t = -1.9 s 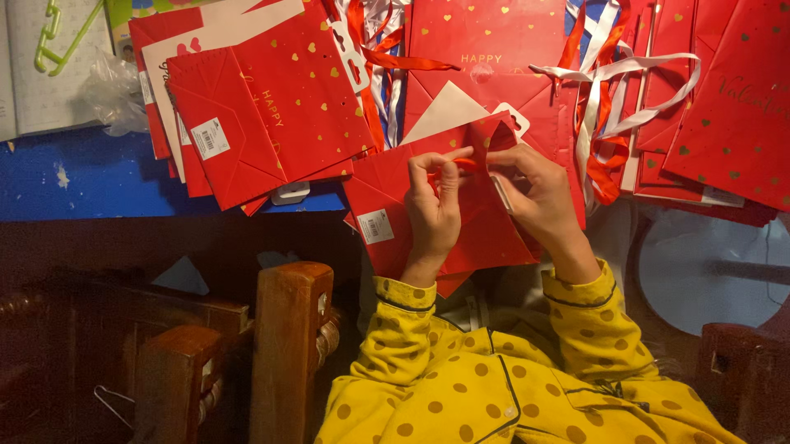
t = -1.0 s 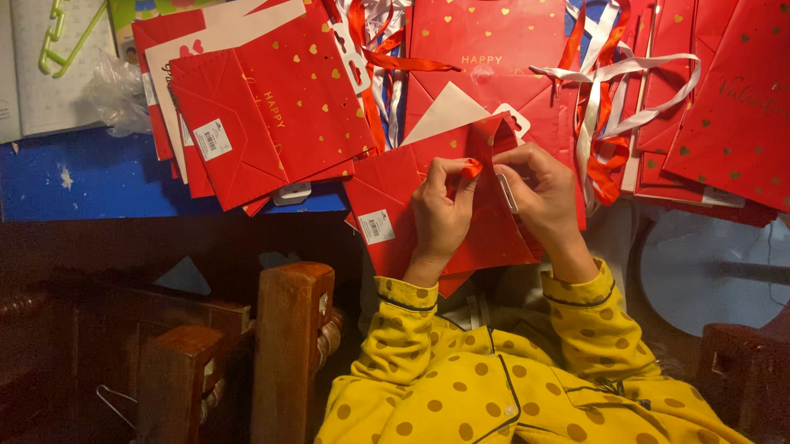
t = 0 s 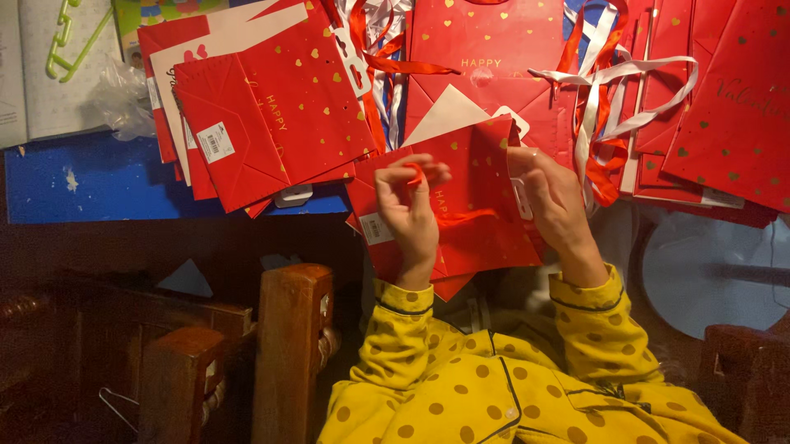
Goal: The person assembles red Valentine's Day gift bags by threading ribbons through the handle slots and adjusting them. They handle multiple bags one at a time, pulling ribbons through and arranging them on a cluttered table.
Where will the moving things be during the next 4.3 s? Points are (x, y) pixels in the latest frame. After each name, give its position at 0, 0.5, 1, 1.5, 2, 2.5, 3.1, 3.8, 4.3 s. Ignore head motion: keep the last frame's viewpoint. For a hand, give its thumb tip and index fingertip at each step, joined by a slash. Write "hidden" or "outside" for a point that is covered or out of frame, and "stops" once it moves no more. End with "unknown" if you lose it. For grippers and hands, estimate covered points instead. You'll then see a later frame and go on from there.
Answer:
red Valentine's gift bag with gold hearts: (444, 203) (475, 170) (457, 172) stops
red satin ribbon: (434, 210) (464, 143) (473, 119) (472, 120) (468, 118) (467, 118) (469, 118) (463, 123) (460, 123)
left hand: (434, 169)/(417, 162) (515, 201)/(517, 175) (518, 190)/(511, 186) (524, 198)/(515, 192) (520, 203)/(510, 196) (518, 204)/(511, 197) (524, 201)/(515, 196) stops
right hand: (520, 174)/(505, 157) (571, 144)/(569, 120) (553, 199)/(541, 175) (543, 202)/(537, 181) (539, 199)/(536, 168) (533, 187)/(525, 164) (544, 195)/(535, 170) (544, 194)/(546, 173) (548, 193)/(553, 174)

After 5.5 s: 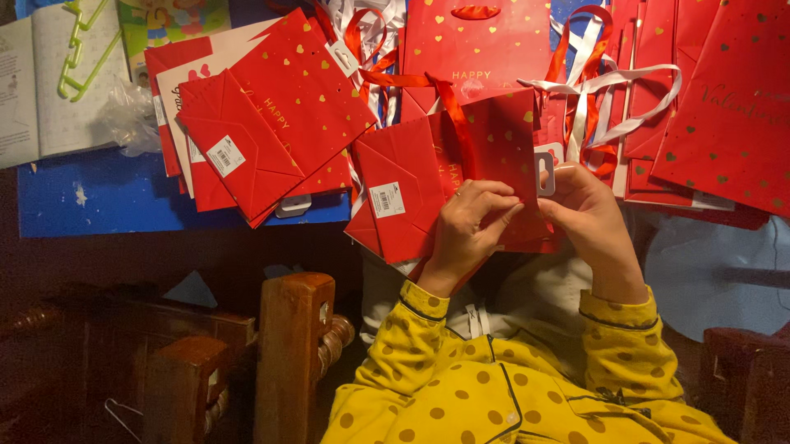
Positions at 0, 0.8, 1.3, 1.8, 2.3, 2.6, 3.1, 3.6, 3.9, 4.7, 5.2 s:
red satin ribbon: (462, 130) (464, 131) (466, 136) (468, 134) (465, 135) (467, 134) (508, 185) (609, 88) (670, 5) (613, 81) (613, 81)
left hand: (519, 207)/(511, 201) (512, 200)/(505, 193) (510, 205)/(508, 196) (502, 206)/(500, 196) (494, 200)/(492, 191) (500, 194)/(497, 185) (499, 199)/(494, 190) (513, 209)/(504, 174) (517, 213)/(512, 175) (526, 233)/(520, 195) (502, 270)/(513, 270)
right hand: (538, 205)/(543, 186) (533, 188)/(537, 169) (526, 209)/(535, 189) (531, 189)/(526, 190) (525, 181)/(513, 185) (546, 170)/(533, 169) (607, 132)/(592, 134) outside/(778, 9) (694, 52)/(685, 44) (573, 178)/(558, 152) (567, 173)/(566, 165)

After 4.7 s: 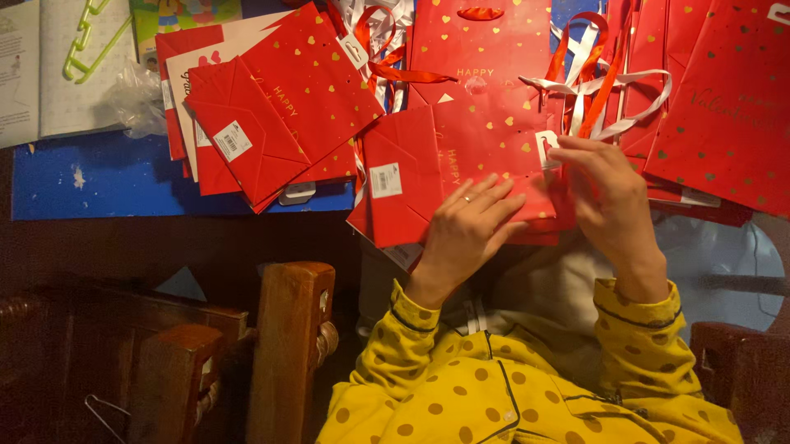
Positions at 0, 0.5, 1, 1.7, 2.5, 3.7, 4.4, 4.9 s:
red Valentine's gift bag with gold hearts: (462, 169) (449, 175) (444, 150) (452, 150) (441, 150) stops
red satin ribbon: hidden hidden (511, 166) (515, 162) (493, 147) (492, 149) (492, 149) (482, 139)
left hand: (523, 228)/(519, 191) (504, 254)/(516, 251) (517, 189)/(504, 144) (513, 172)/(503, 171) (494, 155)/(486, 143) (488, 154)/(486, 148) (497, 139)/(489, 135) (487, 138)/(476, 129)
right hand: (569, 175)/(556, 150) (563, 172)/(562, 163) (533, 164)/(527, 146) (540, 174)/(544, 144) (506, 157)/(522, 123) (514, 148)/(516, 136) (518, 146)/(518, 136) (515, 147)/(511, 140)

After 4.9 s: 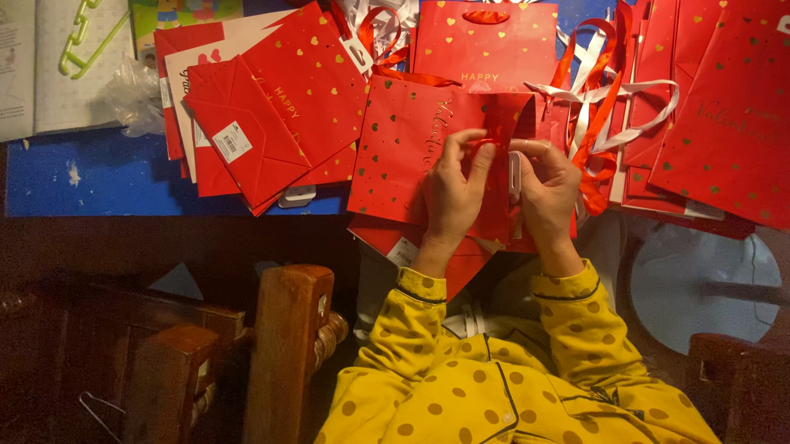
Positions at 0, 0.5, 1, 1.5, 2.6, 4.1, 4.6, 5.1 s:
red satin ribbon: (483, 147) (482, 153) (483, 149) (482, 152) (472, 160) (479, 170) (472, 179) (470, 124)
left hand: (488, 146)/(477, 137) (474, 144)/(469, 138) (476, 145)/(475, 141) (482, 148)/(481, 142) (491, 156)/(470, 124) (502, 154)/(494, 136) (492, 151)/(488, 146) (482, 159)/(451, 134)
right hand: (515, 155)/(511, 148) (514, 155)/(513, 144) (510, 157)/(509, 146) (510, 161)/(510, 146) (516, 158)/(514, 143) (516, 158)/(516, 146) (514, 155)/(513, 146) (533, 161)/(520, 141)

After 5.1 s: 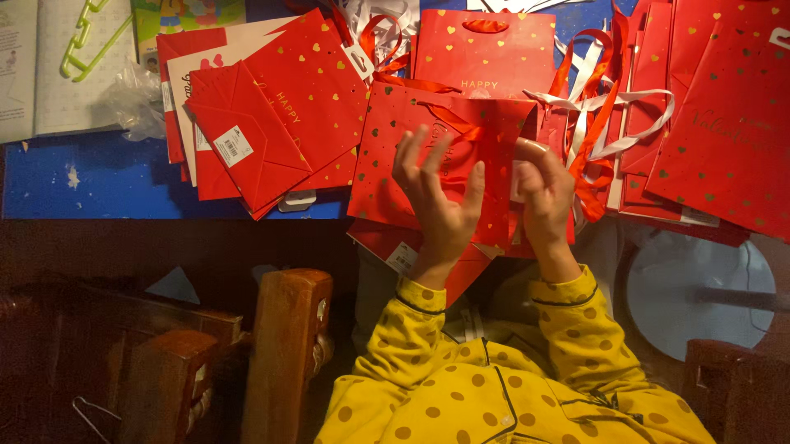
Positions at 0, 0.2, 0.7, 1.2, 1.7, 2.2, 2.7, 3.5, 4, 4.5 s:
left hand: (482, 165)/(451, 140) (513, 196)/(512, 181) (503, 196)/(478, 194) (493, 196)/(475, 198) (495, 198)/(480, 196) (496, 200)/(481, 195) (498, 202)/(482, 196) (497, 201)/(481, 198) stops
right hand: (532, 167)/(519, 147) (558, 151)/(537, 139) (559, 164)/(547, 133) (507, 216)/(505, 186) (512, 207)/(509, 194) (508, 203)/(503, 183) (509, 202)/(505, 184) (511, 199)/(507, 183) (514, 202)/(507, 189) (510, 205)/(504, 192)

